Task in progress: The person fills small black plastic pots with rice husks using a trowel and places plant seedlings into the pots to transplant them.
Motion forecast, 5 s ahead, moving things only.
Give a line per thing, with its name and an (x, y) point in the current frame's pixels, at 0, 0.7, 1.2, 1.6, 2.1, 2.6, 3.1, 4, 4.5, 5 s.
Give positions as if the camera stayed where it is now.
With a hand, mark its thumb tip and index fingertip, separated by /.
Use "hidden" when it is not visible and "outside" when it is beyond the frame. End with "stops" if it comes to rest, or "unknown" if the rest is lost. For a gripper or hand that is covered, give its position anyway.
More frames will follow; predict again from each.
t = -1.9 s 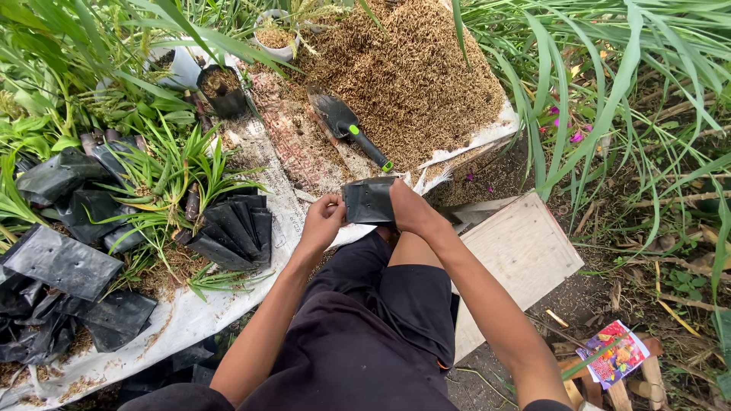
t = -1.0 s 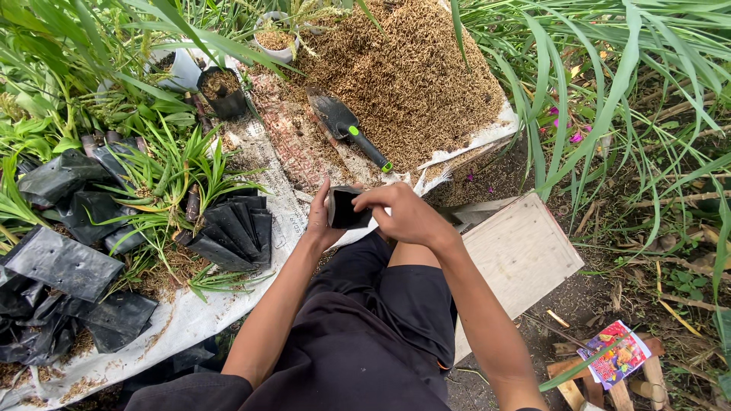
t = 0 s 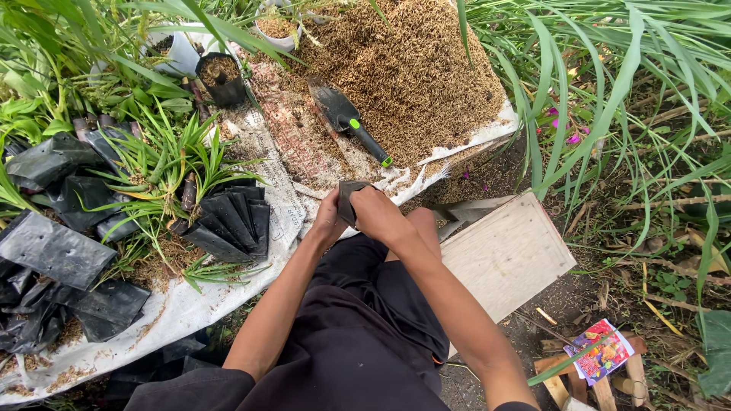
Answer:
small black plastic bag pot: (351, 201) (357, 214) (362, 211) (358, 208) (346, 170) stops
left hand: (344, 173)/(361, 182) (362, 211)/(368, 205) (363, 216)/(362, 217) (358, 213)/(358, 214) (344, 182)/(345, 178) (324, 198)/(326, 194) (171, 203)/(157, 203) (166, 178)/(151, 175) (200, 191)/(185, 175) (225, 173)/(222, 161)
right hand: (362, 213)/(364, 214) (371, 217)/(373, 216) (379, 214)/(385, 215) (375, 213)/(377, 212) (336, 209)/(374, 176) (338, 177)/(360, 163) (332, 185)/(351, 169) stops

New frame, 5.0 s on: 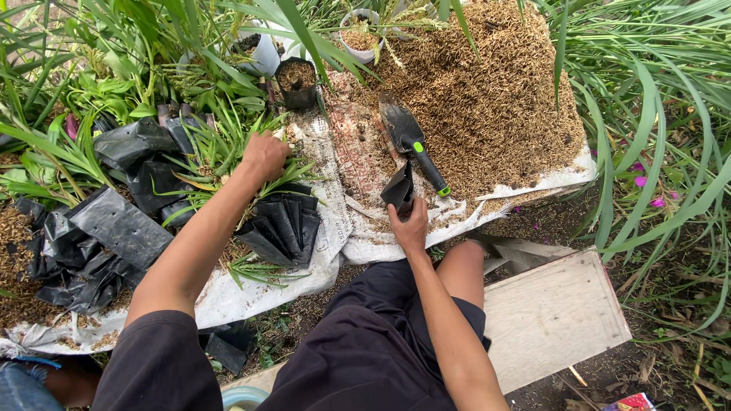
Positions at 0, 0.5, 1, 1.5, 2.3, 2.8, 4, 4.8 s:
black and green garden trowel: (415, 145) (415, 145) (415, 145) (415, 145) (415, 145) (415, 145) (412, 143) (439, 157)
short bare purple stem cutting: hidden (273, 106) (417, 188) (403, 186) hidden hidden hidden hidden
left hand: (280, 172)/(280, 160) (278, 111)/(271, 103) (412, 196)/(406, 182) (397, 194)/(393, 183) (415, 227)/(407, 200) (395, 196)/(397, 192) (407, 206)/(401, 195) (405, 200)/(400, 191)
right hand: (388, 207)/(406, 198) (385, 210)/(409, 196) (384, 214)/(404, 202) (417, 220)/(441, 200) (411, 197)/(406, 189) (405, 202)/(405, 197) (425, 181)/(437, 176) (446, 182)/(449, 189)

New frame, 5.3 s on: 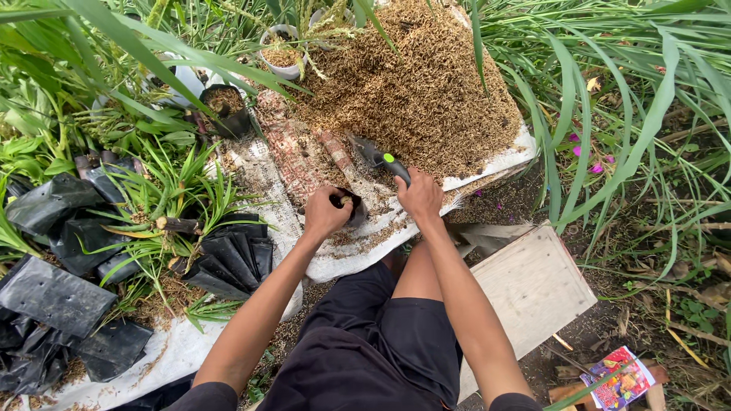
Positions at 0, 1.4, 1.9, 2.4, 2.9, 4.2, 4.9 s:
black and green garden trowel: (385, 158) (413, 168) (412, 196) (411, 190) (399, 181) (378, 181) (385, 184)
left hand: (351, 206)/(344, 199) (355, 204)/(348, 195) (354, 205)/(348, 194) (350, 210)/(350, 194) (353, 214)/(349, 199) (364, 218)/(347, 207) (354, 219)/(347, 198)
right hand: (396, 181)/(404, 179) (430, 194)/(439, 182) (442, 213)/(444, 195) (450, 198)/(444, 183) (432, 175)/(437, 165) (399, 173)/(408, 158) (402, 182)/(402, 163)

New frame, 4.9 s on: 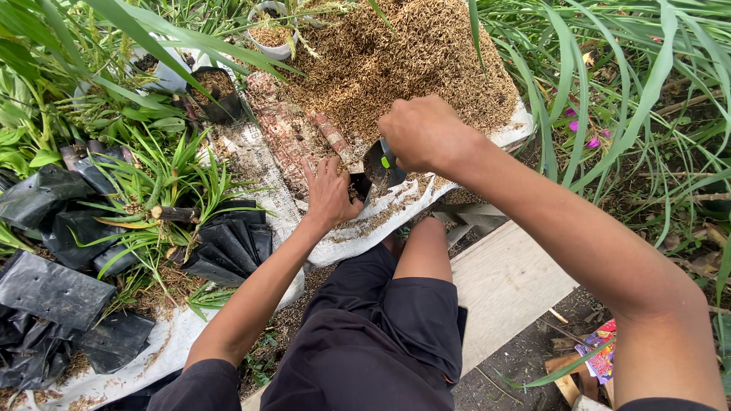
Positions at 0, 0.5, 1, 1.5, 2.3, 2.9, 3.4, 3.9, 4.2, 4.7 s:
small black plastic bag pot: (359, 190) (359, 189) (357, 190) (353, 196) (348, 214) (288, 187) (308, 194) (339, 188) (337, 182) (334, 180)
black and green garden trowel: (384, 164) (389, 166) (387, 165) (411, 159) (363, 190) (360, 196) (348, 153) (375, 152) (393, 168) (377, 140)
short bare purple stem cutting: hidden hidden hidden hidden (340, 205) (275, 176) (295, 187) hidden hidden hidden
left hand: (353, 202)/(345, 181) (357, 197)/(351, 176) (357, 199)/(347, 184) (349, 194)/(341, 183) (343, 212)/(333, 203) (283, 184)/(268, 179) (304, 196)/(289, 190) (336, 188)/(325, 183) (335, 185)/(327, 174) (330, 180)/(325, 170)
right hand: (402, 161)/(401, 142) (408, 161)/(412, 143) (405, 162)/(414, 147) (443, 170)/(442, 176) (398, 188)/(397, 199) (392, 198)/(396, 212) (368, 174)/(372, 184) (392, 173)/(390, 176) (419, 179)/(417, 185) (392, 159)/(396, 163)

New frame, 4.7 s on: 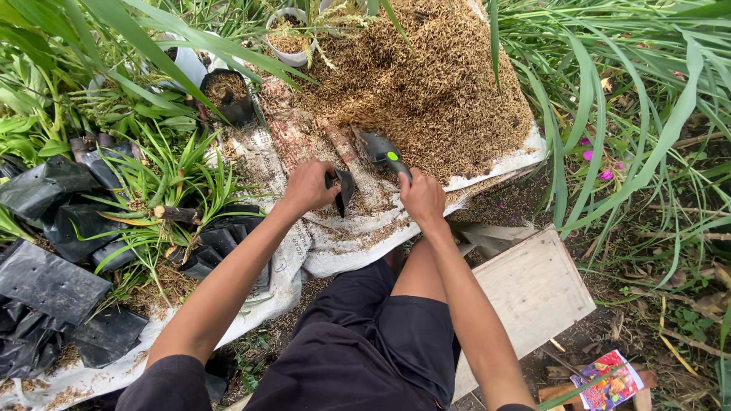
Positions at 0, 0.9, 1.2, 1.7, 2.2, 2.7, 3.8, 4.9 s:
small black plastic bag pot: (342, 191) (341, 181) (339, 180) (333, 183) (333, 183) (332, 181) (338, 181) (336, 176)
black and green garden trowel: (388, 155) (386, 157) (408, 173) (394, 190) (389, 183) (390, 178) (368, 173) (392, 151)
left hand: (337, 191)/(334, 180) (343, 187)/(337, 167) (342, 208)/(337, 159) (343, 194)/(336, 164) (339, 196)/(338, 163) (338, 196)/(337, 162) (345, 181)/(335, 173) (331, 186)/(331, 171)
right hand: (401, 176)/(405, 180) (397, 179)/(398, 177) (427, 196)/(429, 189) (426, 208)/(421, 197) (422, 196)/(421, 182) (423, 189)/(425, 178) (388, 175)/(394, 167) (421, 169)/(429, 195)

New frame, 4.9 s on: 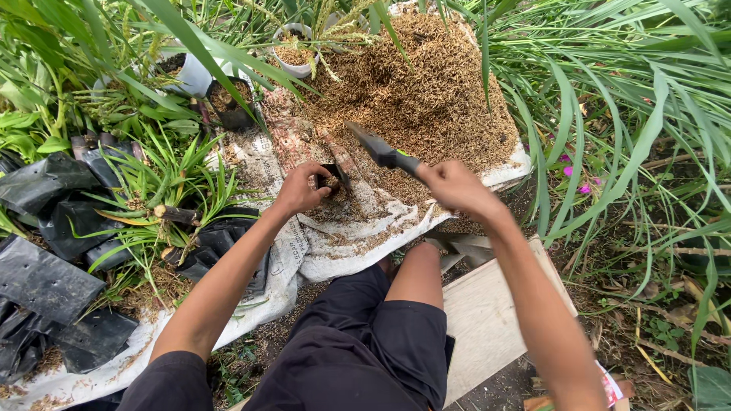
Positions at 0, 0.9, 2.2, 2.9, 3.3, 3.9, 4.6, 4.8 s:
small black plastic bag pot: (332, 182) (331, 182) (293, 149) (294, 159) (300, 168) (308, 181) (326, 186) (327, 186)
black and green garden trowel: (392, 155) (349, 143) (343, 233) (358, 203) (368, 181) (380, 207) (387, 175) (380, 171)
short bare purple stem cutting: (324, 180) (333, 180) (283, 144) (280, 150) (287, 160) (298, 169) (323, 182) (326, 182)
left hand: (328, 191)/(328, 176) (335, 195)/(333, 178) (290, 159)/(285, 143) (287, 164)/(280, 148) (293, 175)/(291, 160) (303, 185)/(302, 171) (324, 190)/(325, 176) (325, 190)/(327, 176)
right hand: (419, 173)/(426, 197) (347, 195)/(354, 191) (371, 252)/(381, 266) (374, 220)/(380, 237) (380, 204)/(382, 224) (403, 222)/(413, 241) (390, 205)/(404, 207) (385, 203)/(397, 200)

